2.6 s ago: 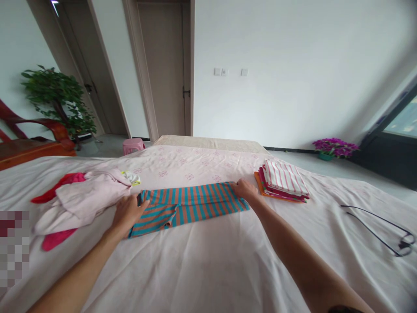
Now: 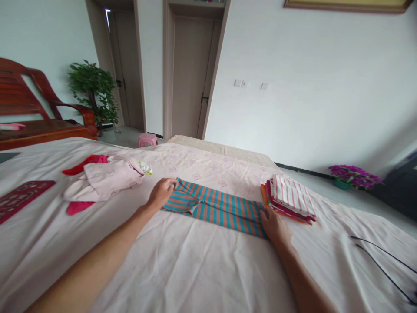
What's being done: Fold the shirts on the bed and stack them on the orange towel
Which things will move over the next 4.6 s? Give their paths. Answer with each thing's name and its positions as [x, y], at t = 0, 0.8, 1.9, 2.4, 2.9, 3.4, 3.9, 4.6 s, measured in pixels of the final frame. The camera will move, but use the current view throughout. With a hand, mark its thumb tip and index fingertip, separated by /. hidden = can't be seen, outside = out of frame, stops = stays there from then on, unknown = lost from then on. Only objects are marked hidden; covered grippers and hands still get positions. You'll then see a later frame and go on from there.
teal and orange striped shirt: [214, 208] [214, 207] [215, 207] [215, 207] [215, 207] [211, 205] [203, 202] [202, 201]
left hand: [174, 186]/[177, 182] [163, 197]/[162, 195] [207, 209]/[212, 197] [199, 208]/[205, 201] [181, 186]/[184, 188] [199, 214]/[203, 202] [199, 213]/[204, 203] [200, 205]/[204, 199]
right hand: [261, 210]/[263, 209] [264, 208]/[264, 214] [246, 214]/[249, 203] [254, 212]/[255, 204] [261, 213]/[268, 210] [256, 211]/[261, 214] [221, 197]/[224, 196] [216, 195]/[214, 189]

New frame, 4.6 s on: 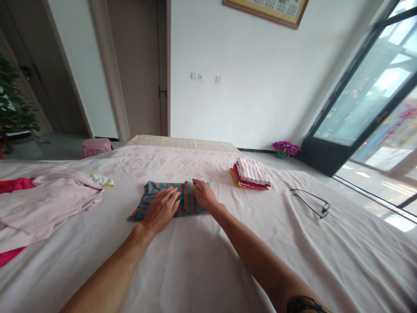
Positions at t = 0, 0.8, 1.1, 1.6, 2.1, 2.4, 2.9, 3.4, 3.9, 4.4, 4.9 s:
teal and orange striped shirt: [180, 198] [175, 195] [175, 194] [176, 197] [186, 197] [201, 195] [186, 196] [187, 196] [178, 196] [184, 197] [178, 197]
left hand: [179, 202]/[182, 196] [185, 208]/[189, 210] [182, 208]/[186, 211] [194, 214]/[195, 200] [184, 201]/[188, 198] [181, 199]/[182, 202] [171, 184]/[177, 185] [180, 188]/[177, 180] [165, 194]/[164, 184] [175, 188]/[180, 182] [162, 195]/[162, 186]
right hand: [194, 188]/[191, 182] [203, 200]/[202, 188] [201, 202]/[201, 190] [211, 192]/[213, 190] [211, 192]/[210, 190] [224, 189]/[224, 187] [183, 183]/[185, 178] [198, 213]/[194, 190] [187, 215]/[183, 196] [193, 194]/[190, 183] [194, 198]/[190, 189]

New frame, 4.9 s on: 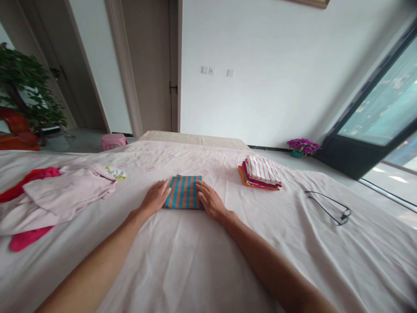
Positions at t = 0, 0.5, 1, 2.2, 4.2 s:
left hand: [168, 189]/[169, 180] [163, 186]/[170, 182] [179, 196]/[177, 184] [182, 179]/[181, 179] [154, 192]/[156, 183]
right hand: [199, 193]/[196, 185] [204, 190]/[204, 182] [197, 195]/[199, 183] [199, 193]/[199, 183] [194, 186]/[197, 185]

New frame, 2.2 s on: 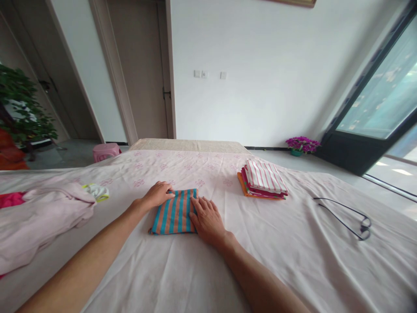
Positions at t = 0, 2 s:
left hand: [173, 195]/[173, 195] [139, 214]/[142, 203]
right hand: [192, 213]/[192, 199] [187, 203]/[190, 201]

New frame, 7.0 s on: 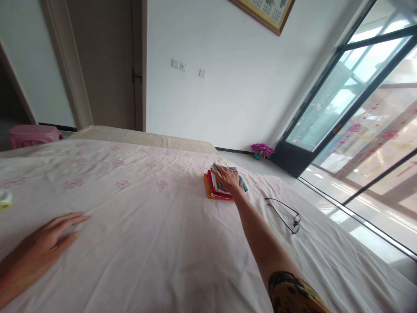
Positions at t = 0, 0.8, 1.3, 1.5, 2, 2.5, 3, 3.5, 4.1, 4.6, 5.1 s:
pale pink T-shirt: hidden outside outside outside outside [19, 252] [22, 256] [26, 256] [53, 240] [105, 224] [89, 201]
right hand: [216, 172]/[215, 165] [183, 211]/[181, 200] [180, 219]/[179, 207] [179, 220]/[178, 209] [181, 220]/[180, 210] [184, 217]/[182, 210] [186, 216]/[183, 210] [169, 206]/[166, 202] [167, 178]/[164, 182] [177, 190]/[183, 182] [178, 179]/[178, 163]

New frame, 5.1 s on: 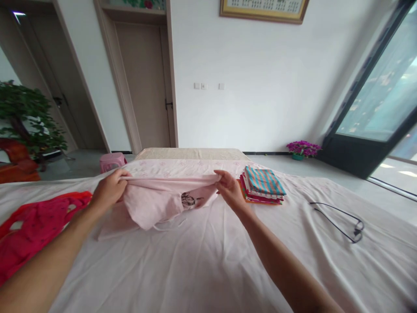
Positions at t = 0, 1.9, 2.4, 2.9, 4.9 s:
pale pink T-shirt: [166, 200] [176, 218] [178, 167] [180, 197] [179, 188]
left hand: [124, 181]/[130, 177] [131, 182]/[127, 185] [130, 149]/[126, 148] [139, 210]/[133, 204] [135, 208]/[138, 204]
right hand: [216, 185]/[214, 172] [216, 195]/[220, 197] [232, 158]/[227, 155] [230, 209]/[221, 208] [227, 200]/[222, 200]

